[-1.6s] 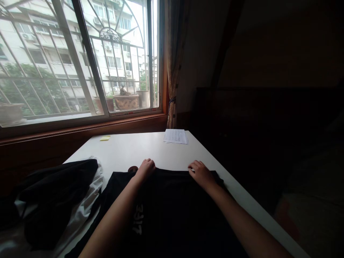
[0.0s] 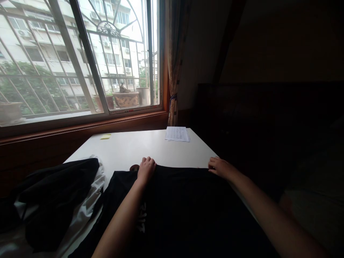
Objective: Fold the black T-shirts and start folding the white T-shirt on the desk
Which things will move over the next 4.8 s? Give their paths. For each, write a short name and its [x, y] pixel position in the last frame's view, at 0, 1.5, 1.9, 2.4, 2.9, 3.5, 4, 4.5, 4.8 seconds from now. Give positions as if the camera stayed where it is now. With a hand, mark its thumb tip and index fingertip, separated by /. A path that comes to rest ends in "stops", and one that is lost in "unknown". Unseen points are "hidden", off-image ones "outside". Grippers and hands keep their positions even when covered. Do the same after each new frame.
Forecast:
left hand: [156, 164]/[155, 166] [170, 167]/[172, 169] [170, 165]/[172, 167] [172, 166]/[173, 169] [170, 163]/[171, 165] [169, 163]/[170, 164] [174, 166]/[176, 168] [173, 165]/[176, 165] [171, 163]/[173, 166]
right hand: [211, 170]/[210, 170] [214, 164]/[214, 160] [216, 165]/[219, 161] [213, 165]/[214, 159] [213, 164]/[211, 162] [213, 164]/[211, 163] [212, 165]/[210, 166] stops

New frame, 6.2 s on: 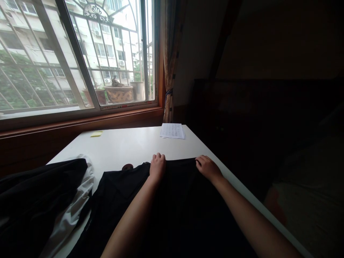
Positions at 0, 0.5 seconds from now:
left hand: [163, 160]/[165, 161] [154, 161]/[155, 155]

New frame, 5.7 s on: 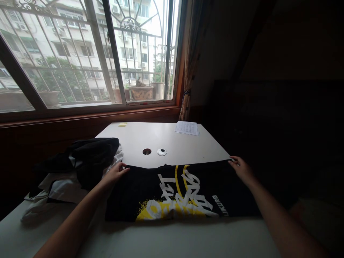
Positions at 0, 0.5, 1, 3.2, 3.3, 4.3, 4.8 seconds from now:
black T-shirt with white and yellow print: [179, 191] [178, 189] [178, 189] [178, 208] stops
left hand: [131, 169]/[127, 167] [131, 165]/[129, 163] [165, 180]/[166, 168] unknown
right hand: [229, 161]/[230, 158] [233, 160]/[233, 155] [185, 177]/[181, 166] [256, 195]/[256, 195] [246, 184]/[243, 184] [243, 169]/[240, 167] [254, 165]/[255, 161]

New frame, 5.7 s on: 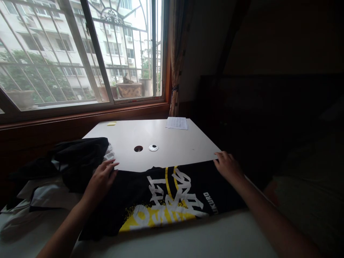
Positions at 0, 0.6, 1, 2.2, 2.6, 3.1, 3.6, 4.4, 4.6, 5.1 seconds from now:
black T-shirt with white and yellow print: [170, 197] [171, 191] stops
left hand: [119, 171]/[120, 165] [153, 185]/[154, 170] [132, 177]/[133, 166] [116, 175]/[126, 164] [112, 179]/[126, 165] [114, 177]/[125, 165] [144, 185]/[149, 175] [198, 204]/[199, 184] [171, 193]/[175, 176] [129, 183]/[133, 169]
right hand: [214, 160]/[212, 155] [185, 180]/[183, 167] [211, 172]/[213, 163] [217, 171]/[219, 163] [217, 171]/[218, 164] [219, 172]/[218, 165] [226, 170]/[231, 174] [228, 171]/[231, 179] stops

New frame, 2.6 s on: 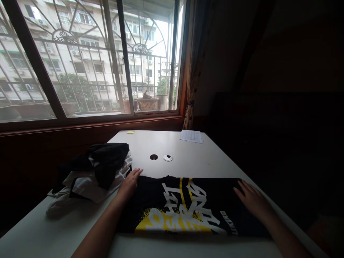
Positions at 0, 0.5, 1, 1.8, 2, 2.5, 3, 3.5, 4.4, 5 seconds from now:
left hand: [131, 181]/[143, 170] [133, 180]/[143, 170] [160, 190]/[166, 182] [216, 219]/[216, 199] [187, 203]/[190, 187] [146, 188]/[149, 175] [195, 205]/[197, 187] [210, 195]/[210, 182] [141, 185]/[146, 176] [134, 181]/[139, 175]
right hand: [236, 190]/[237, 183] [239, 191]/[237, 183] [248, 190]/[253, 196] [250, 192]/[254, 202] [250, 192]/[254, 202] [251, 192]/[256, 201] [253, 189]/[251, 188] [221, 194]/[217, 182] [237, 193]/[233, 184] [266, 211]/[271, 214]

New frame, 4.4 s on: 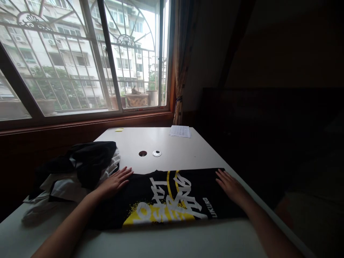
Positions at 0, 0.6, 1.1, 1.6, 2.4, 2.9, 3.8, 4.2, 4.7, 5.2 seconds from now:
black T-shirt with white and yellow print: [173, 196] [172, 196] [166, 196] [134, 196] [135, 197] [134, 197] [135, 199] [143, 202] [141, 207] [143, 206]
left hand: [129, 182]/[134, 172] [121, 178]/[127, 172] [118, 176]/[123, 171] [116, 177]/[121, 171] [123, 177]/[123, 168] [118, 172]/[117, 163] [123, 216]/[126, 210] [102, 231]/[112, 231] [101, 236]/[118, 225] [134, 195]/[137, 180]
right hand: [218, 181]/[216, 173] [242, 194]/[246, 196] [223, 168]/[221, 169] [118, 216]/[114, 199] [171, 220]/[163, 211] [174, 217]/[160, 213] [171, 221]/[164, 217] [184, 219]/[174, 216] [172, 211]/[164, 204] [151, 188]/[152, 174]

